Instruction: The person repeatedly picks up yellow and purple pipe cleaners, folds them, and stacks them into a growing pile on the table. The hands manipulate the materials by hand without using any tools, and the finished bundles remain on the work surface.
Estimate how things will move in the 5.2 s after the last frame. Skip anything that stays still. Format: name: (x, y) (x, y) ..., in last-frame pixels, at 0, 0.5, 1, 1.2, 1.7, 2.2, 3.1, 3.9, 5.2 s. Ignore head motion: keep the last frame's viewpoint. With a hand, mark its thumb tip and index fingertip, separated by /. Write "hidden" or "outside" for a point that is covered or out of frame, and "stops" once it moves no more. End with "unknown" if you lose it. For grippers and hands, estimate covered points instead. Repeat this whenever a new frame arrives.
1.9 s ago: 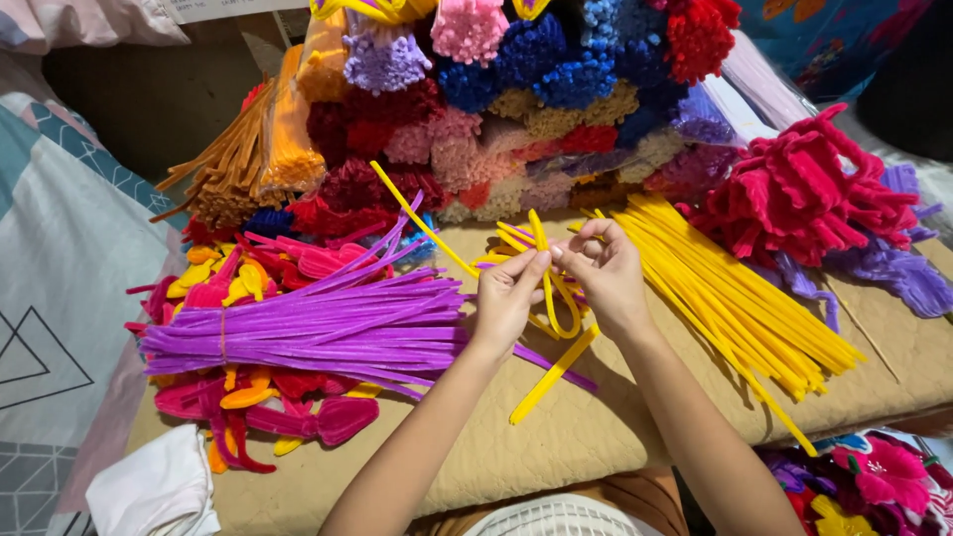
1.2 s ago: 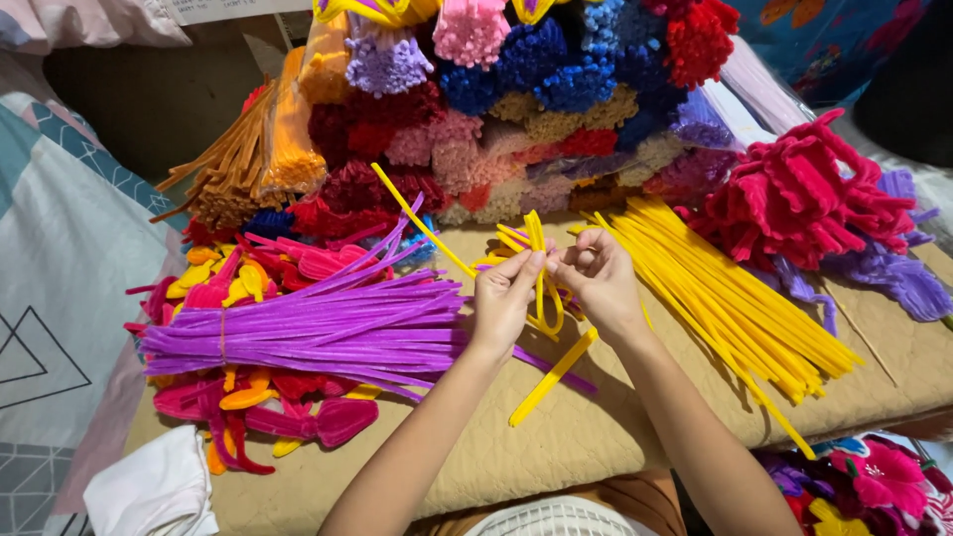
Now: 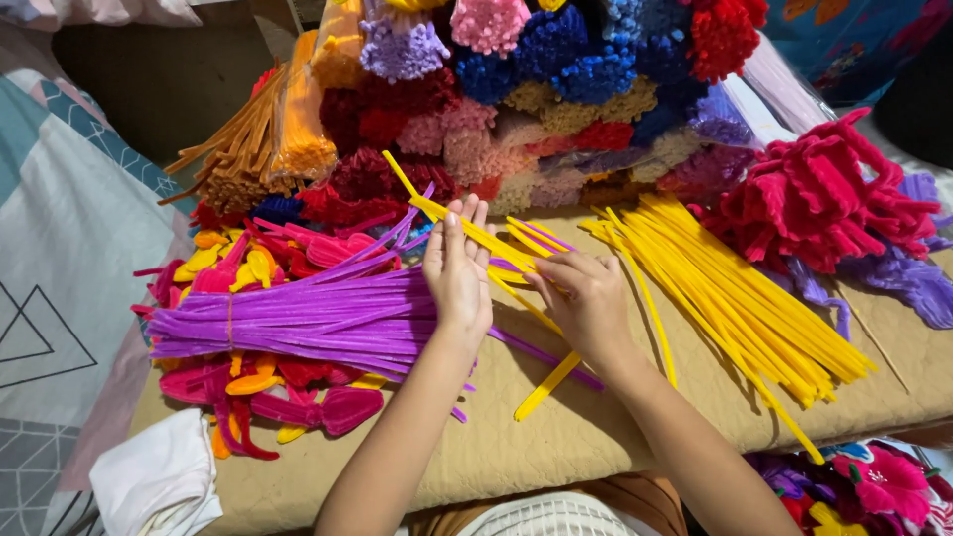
yellow pipe cleaner: (479, 235) (532, 320) (531, 358) stops
yellow pipe cleaner: (500, 286) (469, 257) (479, 222) (505, 216) (485, 221) (576, 244) (573, 284) (508, 234) (516, 381)
left hand: (450, 216)/(459, 201) (424, 195)/(412, 179) (474, 210)/(478, 217) (508, 212)/(513, 213) (437, 191)/(451, 179) (476, 201)/(490, 194) (574, 255)/(569, 242) (469, 216)/(479, 203) (556, 283)/(539, 264)
right hand: (531, 275)/(529, 263) (597, 342)/(591, 329) (564, 269)/(563, 249) (554, 275)/(539, 257) (558, 284)/(556, 276) (692, 214)/(683, 218) (578, 258)/(598, 255) (539, 276)/(556, 248) (637, 306)/(647, 305)

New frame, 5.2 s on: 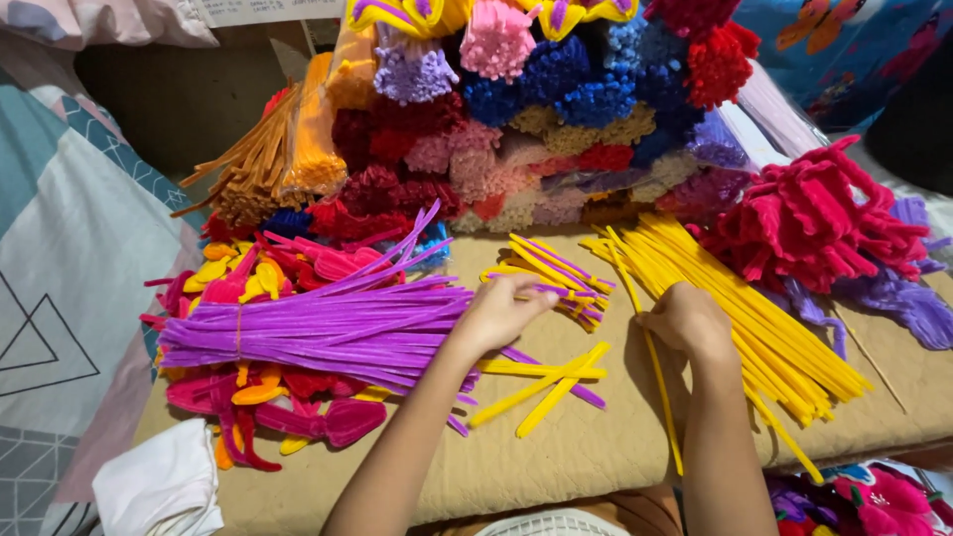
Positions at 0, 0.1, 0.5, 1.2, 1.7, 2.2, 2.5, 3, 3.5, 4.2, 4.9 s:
yellow pipe cleaner: (649, 342) (649, 342) (643, 347) (658, 336) (545, 280) (494, 245) (571, 234) (580, 333) (582, 314) (523, 264) (515, 259)
left hand: (560, 298)/(543, 280) (547, 287)/(543, 266) (551, 276)/(556, 260) (562, 286)/(567, 274) (528, 249)/(534, 235) (410, 207)/(418, 185) (449, 214)/(460, 191) (563, 271)/(574, 262) (578, 280)/(589, 276) (484, 234)/(496, 214) (477, 229)/(493, 214)
right hand: (639, 323)/(648, 321) (639, 310)/(651, 310) (627, 300)/(643, 308) (637, 287)/(641, 296) (559, 302)/(565, 281) (597, 290)/(596, 281) (674, 240)/(674, 250) (591, 273)/(598, 256) (575, 291)/(574, 277) (547, 302)/(557, 275) (558, 298)/(552, 295)

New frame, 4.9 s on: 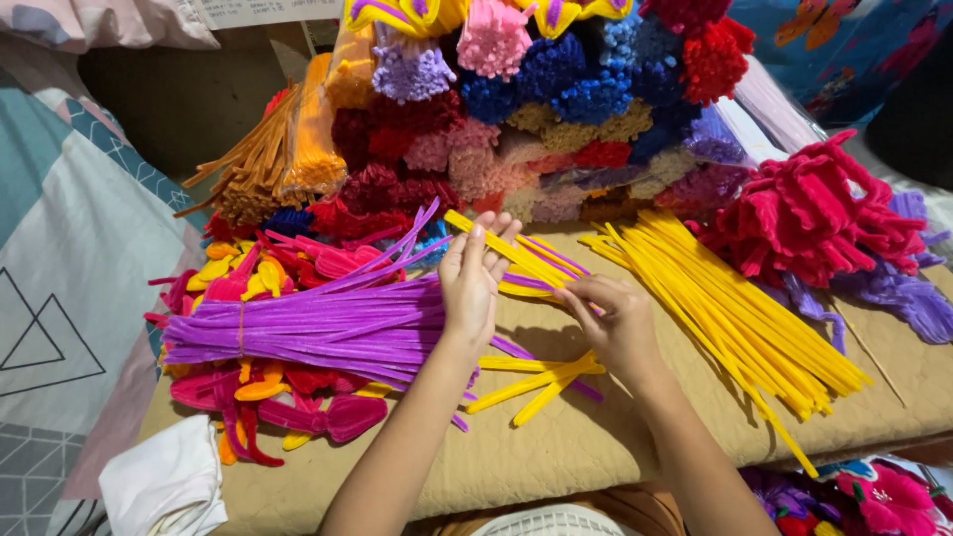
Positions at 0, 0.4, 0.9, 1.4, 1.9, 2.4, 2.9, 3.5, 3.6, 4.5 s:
yellow pipe cleaner: (529, 366) (526, 366) (518, 351) (536, 356) (556, 362) (598, 339) (681, 294) (563, 238) (563, 239) (603, 235)
yellow pipe cleaner: (509, 253) (524, 280) (530, 293) (514, 371) stops
folded purple pipe cleaner: (543, 368) (543, 368) (547, 346) (594, 263) (508, 226) (510, 231) (505, 232) (565, 272) (564, 273) (508, 236)
left hand: (476, 228)/(492, 212) (532, 253)/(545, 242) (542, 261)/(548, 239) (585, 307)/(593, 301) (533, 244)/(533, 241) (531, 243)/(534, 233) (526, 243)/(529, 234) (584, 284)/(582, 292) (583, 283)/(581, 292) (549, 265)/(548, 259)
right hand: (557, 295)/(551, 293) (552, 366)/(546, 352) (540, 353)/(549, 349) (580, 282)/(588, 281) (568, 398)/(580, 390) (637, 311)/(637, 321) (686, 327)/(678, 329) (583, 303)/(584, 289) (584, 300)/(584, 294) (598, 279)/(591, 285)

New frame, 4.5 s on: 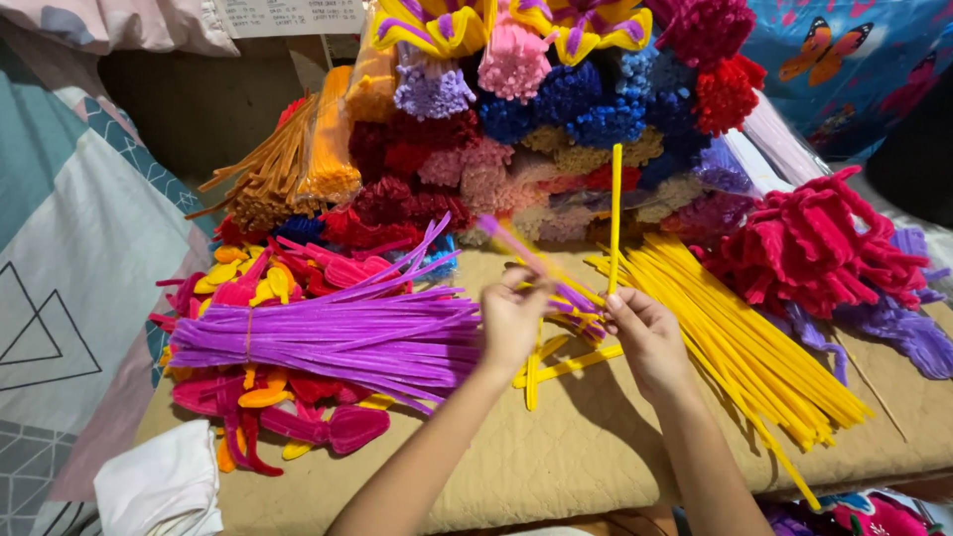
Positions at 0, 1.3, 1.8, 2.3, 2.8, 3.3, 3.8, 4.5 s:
yellow pipe cleaner: (614, 253) (580, 245) (602, 243) (582, 252) (512, 218) (514, 213) (579, 247) (585, 276)
yellow pipe cleaner: (533, 369) (533, 369) (533, 369) (533, 369) (541, 343) (613, 265) (604, 257) (637, 256)
folded purple pipe cleaner: (520, 250) (523, 266) (561, 244) (564, 247) (501, 219) (500, 214) (566, 247) (571, 282)
left hand: (560, 281)/(558, 275) (588, 286)/(577, 278) (613, 309)/(608, 300) (591, 308)/(591, 306) (558, 267)/(555, 265) (556, 270)/(549, 275) (602, 316)/(593, 322) (609, 307)/(596, 317)
right hand: (607, 297)/(599, 303) (592, 302)/(590, 302) (600, 296)/(592, 298) (574, 314)/(568, 309) (524, 400)/(544, 403) (601, 332)/(602, 325) (591, 325)/(591, 320) (604, 304)/(596, 310)

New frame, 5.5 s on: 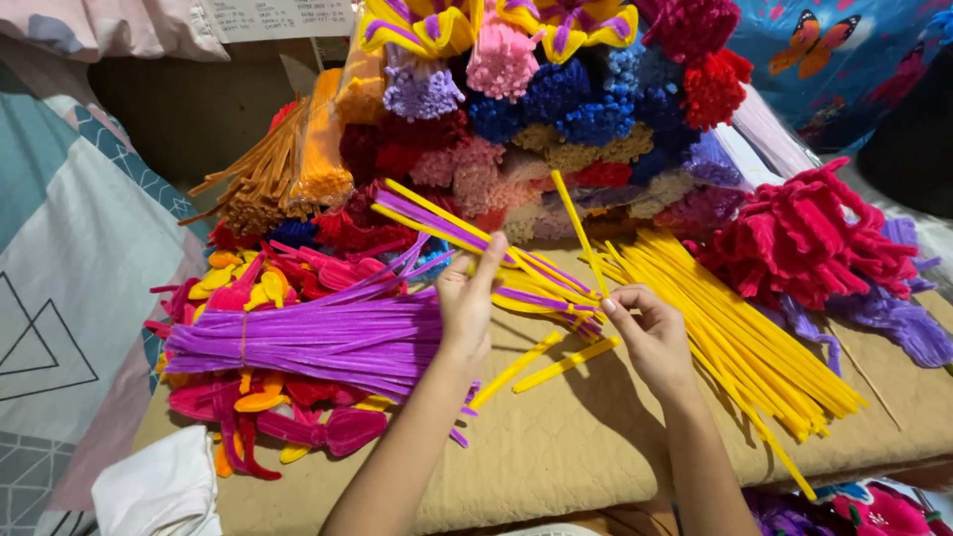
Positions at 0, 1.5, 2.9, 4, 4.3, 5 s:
yellow pipe cleaner: (447, 219) (586, 251) (556, 256) (565, 246) (564, 269) (416, 208)
yellow pipe cleaner: (588, 256) (608, 247) (576, 252) (596, 246) (579, 266) (428, 192)
folded yellow pipe cleaner: (567, 363) (567, 363) (599, 247) (618, 238) (647, 242) (605, 244)
folded purple pipe cleaner: (436, 223) (571, 243) (544, 261) (552, 249) (553, 280) (406, 217)
left hand: (504, 242)/(503, 252) (597, 315)/(594, 318) (600, 310)/(595, 314) (601, 306)/(596, 311) (592, 311)/(582, 313) (483, 238)/(486, 246)
right hand: (605, 302)/(604, 306) (572, 326)/(568, 322) (633, 297)/(616, 298) (586, 315)/(590, 312) (603, 302)/(597, 306) (617, 301)/(614, 301)

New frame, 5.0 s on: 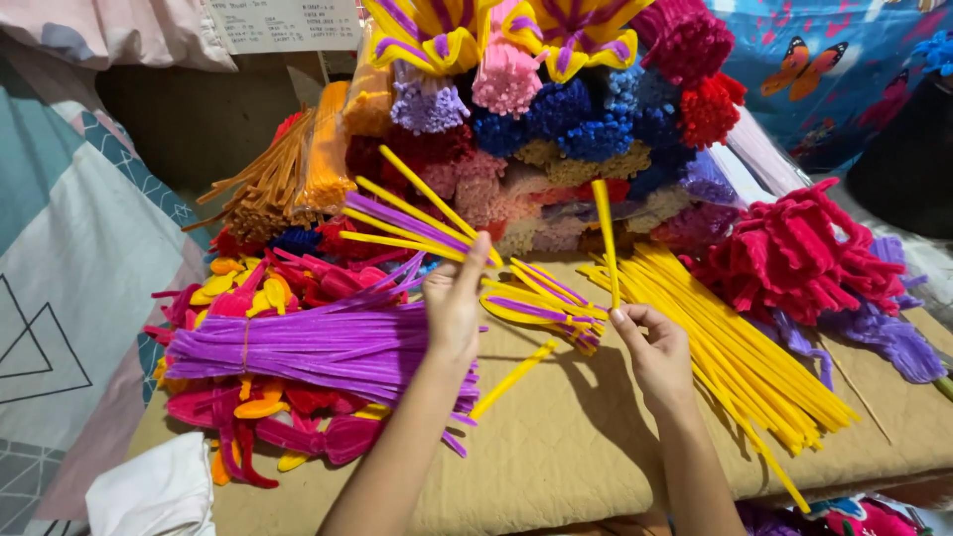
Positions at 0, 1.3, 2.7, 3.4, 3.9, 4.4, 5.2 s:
yellow pipe cleaner: (420, 216) (512, 265) (569, 379) (511, 347) (516, 354) (548, 407) (515, 326)
yellow pipe cleaner: (514, 378) hidden hidden hidden (566, 405) (613, 349) (554, 345)
yellow pipe cleaner: (435, 201) (527, 253) (597, 392) (519, 351) (519, 376) (520, 362) (522, 341)
folded yellow pipe cleaner: (609, 253) (560, 253) (511, 393) (485, 356) (488, 366) (494, 342) (504, 306)
folded purple pipe cleaner: (410, 225) (501, 269) (555, 376) (499, 349) (505, 360) (505, 354) (504, 346)
left hand: (485, 246)/(487, 255) (569, 293)/(568, 293) (631, 359)/(634, 368) (538, 327)/(564, 338) (546, 338)/(571, 350) (596, 375)/(577, 398) (533, 305)/(554, 305)
right hand: (615, 310)/(612, 311) (570, 327)/(569, 322) (609, 335)/(618, 332) (587, 306)/(589, 303) (596, 384)/(592, 378) (630, 303)/(627, 267) (560, 362)/(552, 347)

